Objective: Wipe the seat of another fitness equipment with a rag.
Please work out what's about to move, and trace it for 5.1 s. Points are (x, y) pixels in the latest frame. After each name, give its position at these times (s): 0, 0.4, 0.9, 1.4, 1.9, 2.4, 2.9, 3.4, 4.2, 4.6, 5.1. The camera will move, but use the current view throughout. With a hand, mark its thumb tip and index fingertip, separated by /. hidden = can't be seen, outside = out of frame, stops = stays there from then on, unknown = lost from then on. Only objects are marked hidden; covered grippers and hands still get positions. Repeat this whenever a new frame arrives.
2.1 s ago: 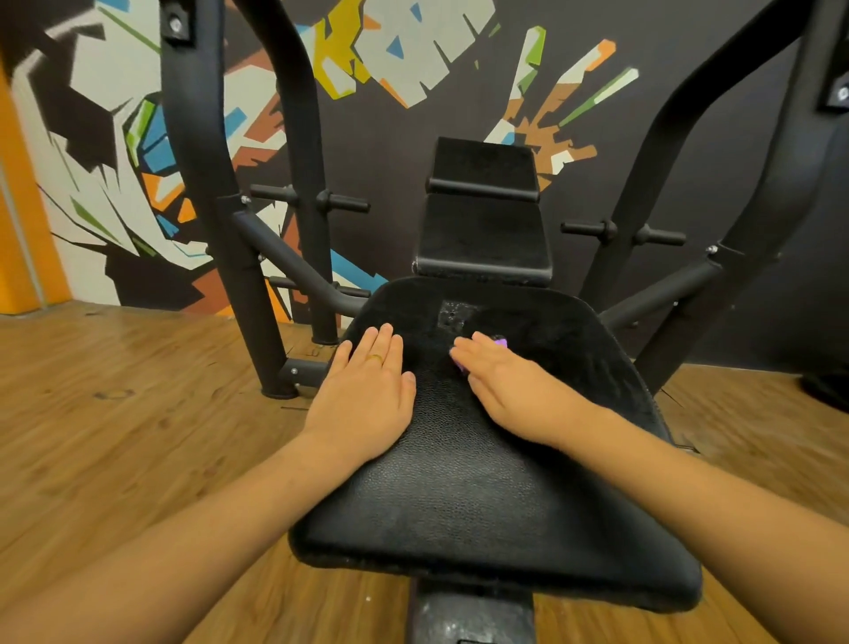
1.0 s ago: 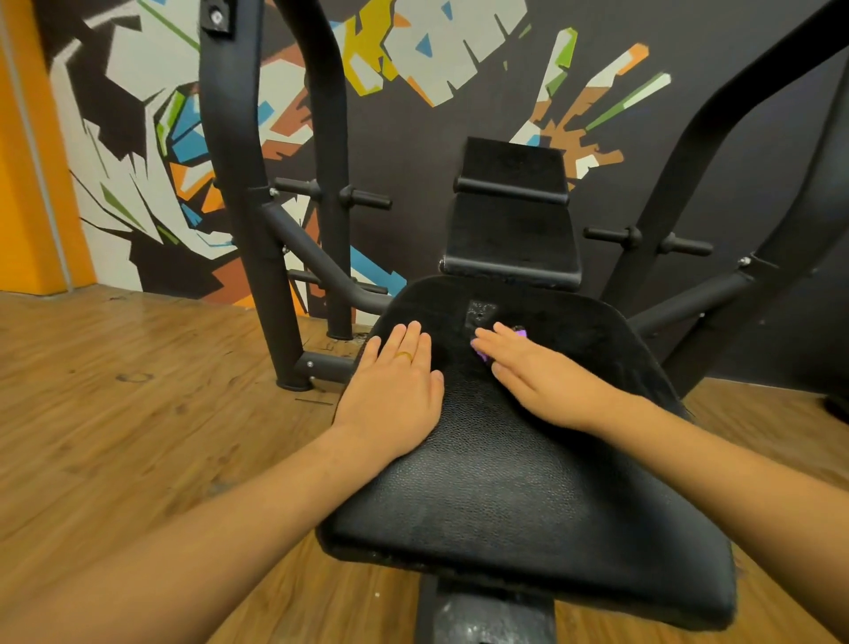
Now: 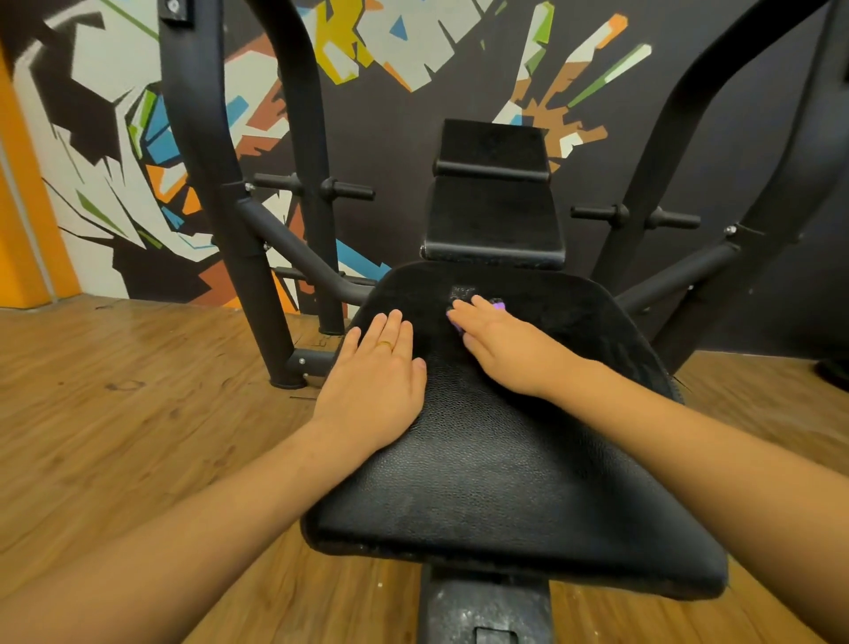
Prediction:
purple and black rag: (482, 316) (496, 317) (496, 290) (455, 287) (492, 273) (526, 275) (601, 320) (592, 304) (633, 338) (628, 355) (657, 416)
right hand: (465, 335)/(450, 318) (488, 338)/(468, 310) (475, 307)/(468, 303) (440, 309)/(427, 283) (465, 287)/(466, 277) (508, 292)/(501, 285) (578, 338)/(581, 343) (563, 318)/(567, 318) (603, 357)/(600, 352) (604, 380)/(595, 364) (632, 460)/(615, 410)

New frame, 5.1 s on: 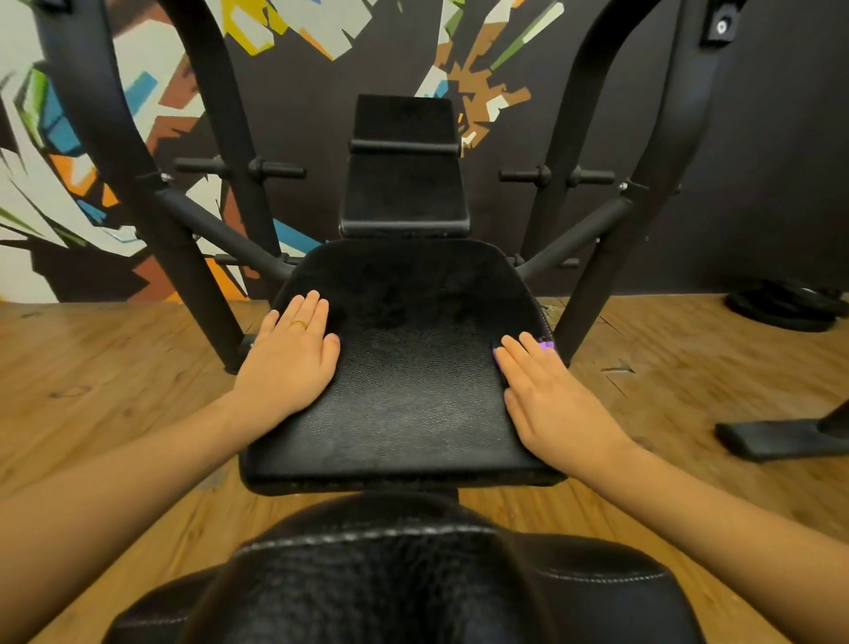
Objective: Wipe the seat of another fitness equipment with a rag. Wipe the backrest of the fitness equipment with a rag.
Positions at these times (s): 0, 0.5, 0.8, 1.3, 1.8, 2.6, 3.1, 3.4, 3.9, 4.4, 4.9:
purple and black rag: (528, 352) (531, 352) (518, 283) (510, 263) (492, 268) (492, 289) (498, 289) (519, 261) (594, 161) (682, 72) (814, 21)
left hand: (331, 329)/(322, 298) (333, 330)/(324, 298) (331, 331)/(321, 296) (447, 294)/(439, 256) (423, 274)/(411, 243) (425, 289)/(422, 267) (490, 309)/(493, 291) (507, 259)/(509, 254) (569, 137)/(577, 148) (634, 73)/(642, 84) (758, 18)/(807, 4)
right hand: (506, 389)/(501, 352) (511, 387)/(506, 354) (506, 300)/(506, 303) (500, 279)/(495, 255) (485, 280)/(488, 277) (481, 313)/(483, 268) (514, 299)/(514, 296) (539, 259)/(535, 264) (640, 179)/(650, 141) (727, 75)/(746, 35) outside/(791, 44)

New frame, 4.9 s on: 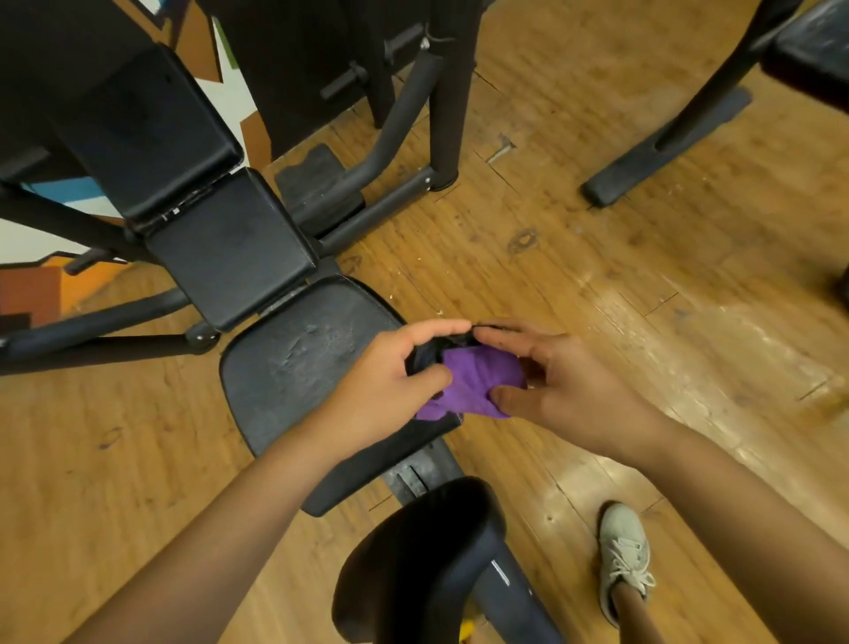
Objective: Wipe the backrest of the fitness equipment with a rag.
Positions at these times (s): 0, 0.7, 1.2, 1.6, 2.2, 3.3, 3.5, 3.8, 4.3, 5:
purple and black rag: (467, 376) (485, 348) (495, 355) (500, 329) (562, 309) outside outside outside outside outside
left hand: (438, 367)/(467, 317) (456, 353)/(466, 311) (471, 350)/(483, 345) (499, 345)/(509, 280) (515, 329)/(592, 279) outside outside outside outside outside
right hand: (490, 394)/(468, 332) (521, 370)/(510, 311) (519, 361)/(512, 330) (495, 352)/(513, 313) (644, 333)/(667, 268) outside outside outside outside outside

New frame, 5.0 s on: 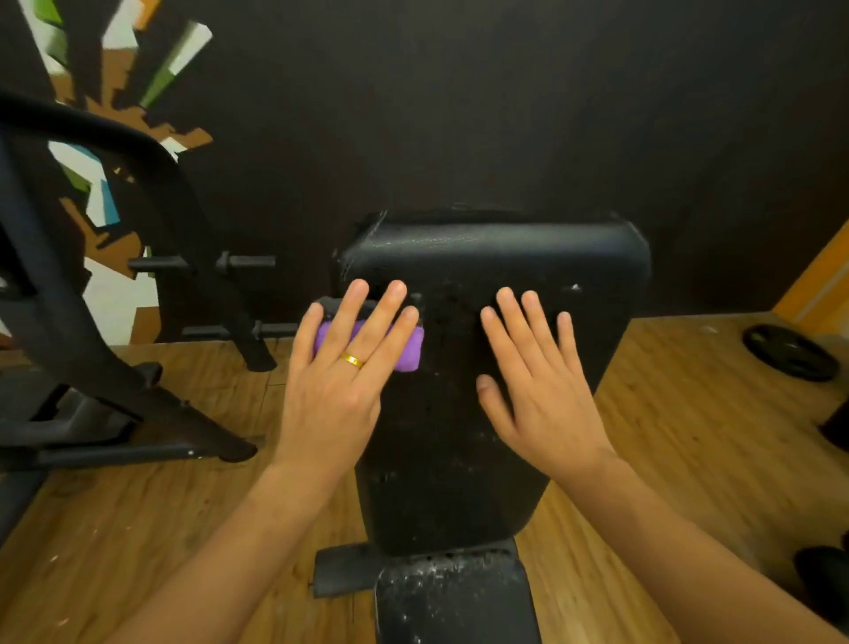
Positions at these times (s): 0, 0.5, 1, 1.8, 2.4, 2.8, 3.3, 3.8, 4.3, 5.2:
purple and black rag: (373, 337) (389, 338) (390, 342) (371, 337) (353, 318) (346, 269) (371, 278) (372, 323) (376, 255) (375, 367)
left hand: (361, 351)/(395, 301) (420, 354)/(380, 299) (406, 357)/(384, 307) (389, 346)/(360, 296) (362, 326)/(329, 286) (348, 285)/(341, 231) (387, 299)/(376, 246) (379, 332)/(368, 288) (380, 266)/(364, 206) (380, 372)/(365, 344)

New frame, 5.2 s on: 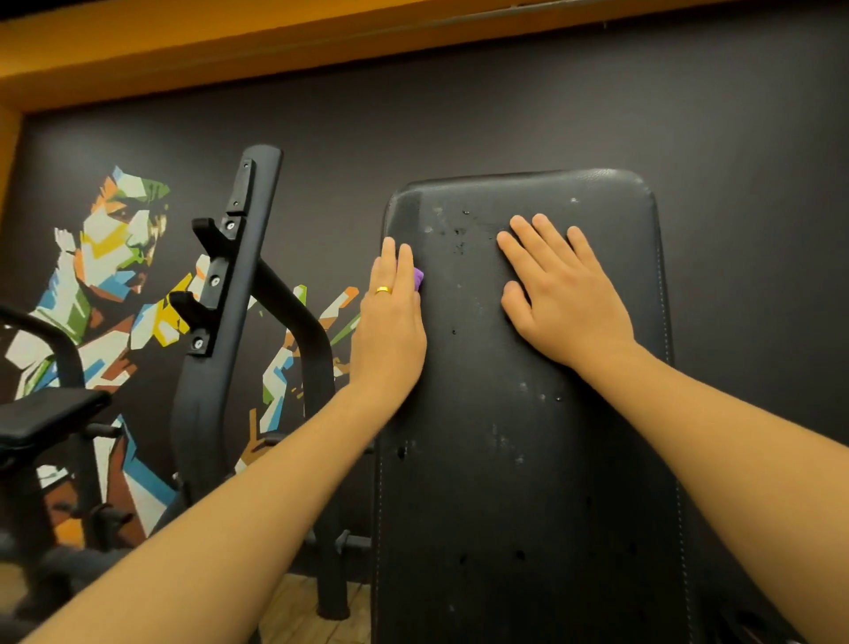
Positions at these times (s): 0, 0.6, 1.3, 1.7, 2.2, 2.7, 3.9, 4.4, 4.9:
purple and black rag: (406, 280) (403, 333) (399, 334) (401, 389) (404, 413) (404, 452) (404, 589) outside outside
left hand: (410, 288)/(397, 240) (406, 343)/(396, 291) (401, 344)/(390, 293) (406, 414)/(399, 345) (408, 433)/(403, 372) (413, 468)/(396, 408) (401, 581)/(395, 514) outside/(403, 602) outside
right hand: (514, 279)/(513, 231) (514, 279)/(512, 231) (513, 279)/(510, 231) (515, 279)/(512, 231) (515, 282)/(513, 233) (516, 286)/(515, 237) (586, 488)/(590, 416) stops

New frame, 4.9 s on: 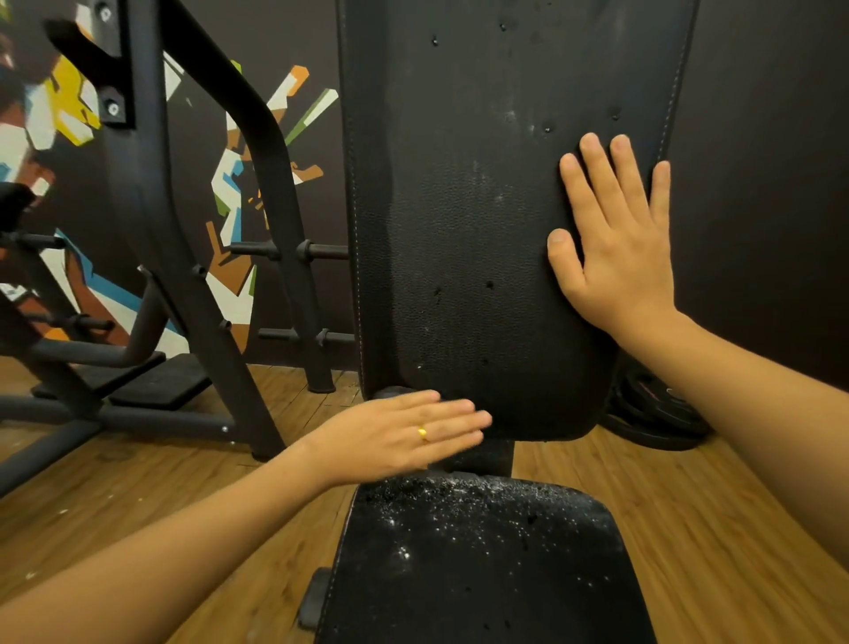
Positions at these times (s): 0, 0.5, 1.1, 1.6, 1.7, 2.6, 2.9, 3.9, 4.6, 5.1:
purple and black rag: (394, 401) (392, 396) (426, 400) (543, 411) (511, 405) (394, 343) (388, 308) (379, 176) outside outside
left hand: (421, 431)/(473, 417) (414, 425)/(471, 415) (453, 435)/(509, 416) (581, 458)/(633, 429) (552, 444)/(602, 412) (400, 338)/(375, 289) (387, 295)/(362, 244) (372, 169)/(343, 95) outside outside
right hand: (562, 221)/(580, 150) (562, 222)/(580, 148) (563, 221)/(582, 150) (564, 222)/(578, 150) (564, 223)/(580, 151) (565, 225)/(580, 154) (565, 225)/(578, 154) (562, 230)/(575, 159) (561, 231)/(574, 162) (556, 237)/(570, 164)

